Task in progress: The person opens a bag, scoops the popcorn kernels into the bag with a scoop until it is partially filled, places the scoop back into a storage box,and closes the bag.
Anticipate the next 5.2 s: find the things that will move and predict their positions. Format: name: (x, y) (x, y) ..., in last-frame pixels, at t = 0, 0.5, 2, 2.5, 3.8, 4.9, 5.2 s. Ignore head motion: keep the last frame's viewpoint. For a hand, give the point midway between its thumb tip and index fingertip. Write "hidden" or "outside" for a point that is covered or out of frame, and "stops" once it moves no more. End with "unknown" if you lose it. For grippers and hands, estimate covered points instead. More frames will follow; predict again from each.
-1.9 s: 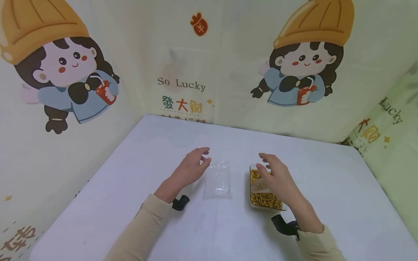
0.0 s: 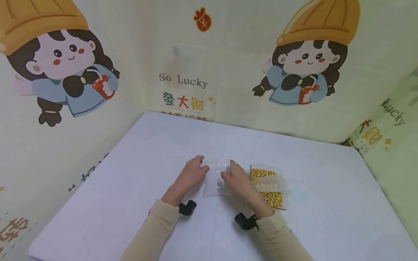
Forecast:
clear plastic bag: (217, 178) (217, 177) (227, 166) (232, 165) (238, 164) (238, 164) (241, 164)
left hand: (204, 163) (205, 161) (221, 155) (226, 155) (240, 172) (239, 167) (241, 166)
right hand: (228, 167) (229, 165) (236, 153) (242, 155) (241, 164) stops

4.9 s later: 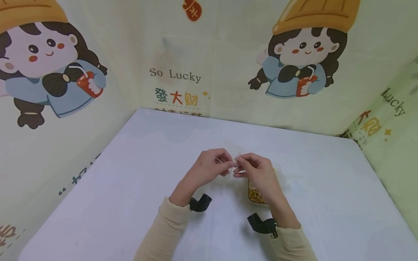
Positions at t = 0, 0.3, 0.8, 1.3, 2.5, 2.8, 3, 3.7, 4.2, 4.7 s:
left hand: (235, 166) (238, 165) (237, 165) (237, 168) (239, 166) (236, 164) (233, 161) (233, 162) (245, 168) (235, 164)
right hand: (237, 161) (236, 162) (238, 164) (238, 168) (239, 165) (241, 166) (244, 166) (251, 162) stops

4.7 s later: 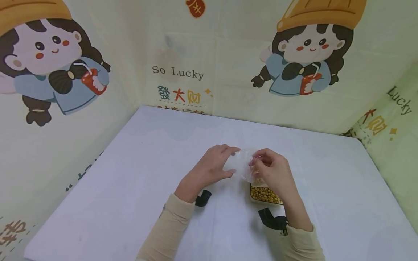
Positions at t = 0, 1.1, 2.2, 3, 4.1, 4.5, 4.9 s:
left hand: (237, 162) (247, 168) (250, 170) (248, 168) (244, 169) stops
right hand: (254, 161) (249, 163) (252, 163) (252, 163) (287, 156) (304, 160) (299, 167)

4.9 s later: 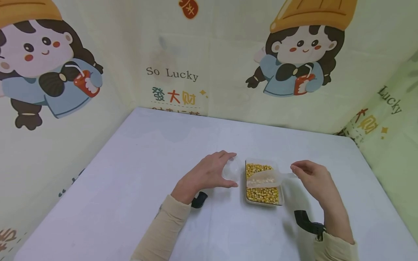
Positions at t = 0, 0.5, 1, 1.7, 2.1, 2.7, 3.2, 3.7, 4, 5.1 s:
translucent plastic scoop: (267, 178) (267, 178) (267, 178) (274, 174) (284, 175) (285, 177) (287, 175) (286, 175) (286, 176) (276, 179)
right hand: (293, 167) (287, 172) (288, 175) (301, 170) (310, 170) (311, 171) (314, 170) (311, 167) (310, 167) (293, 172)

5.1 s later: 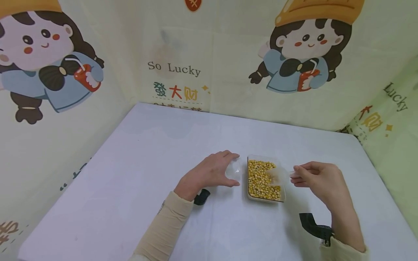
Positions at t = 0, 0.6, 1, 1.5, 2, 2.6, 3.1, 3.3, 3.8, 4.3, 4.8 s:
translucent plastic scoop: (280, 176) (272, 175) (272, 176) (272, 176) (274, 174) (276, 174) (278, 173) (278, 173) (279, 171) (278, 170) (269, 168)
right hand: (296, 169) (291, 170) (291, 170) (292, 170) (294, 169) (300, 168) (304, 168) (304, 168) (306, 167) (307, 165) (296, 162)

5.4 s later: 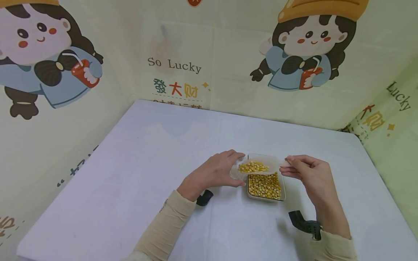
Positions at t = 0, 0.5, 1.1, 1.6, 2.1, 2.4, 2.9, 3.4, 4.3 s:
translucent plastic scoop: (261, 166) (260, 165) (263, 165) (274, 164) (283, 168) (285, 168) (288, 170) (288, 171) (279, 174)
right hand: (288, 160) (286, 159) (289, 159) (304, 161) (309, 162) (312, 162) (312, 162) (308, 163) (297, 167)

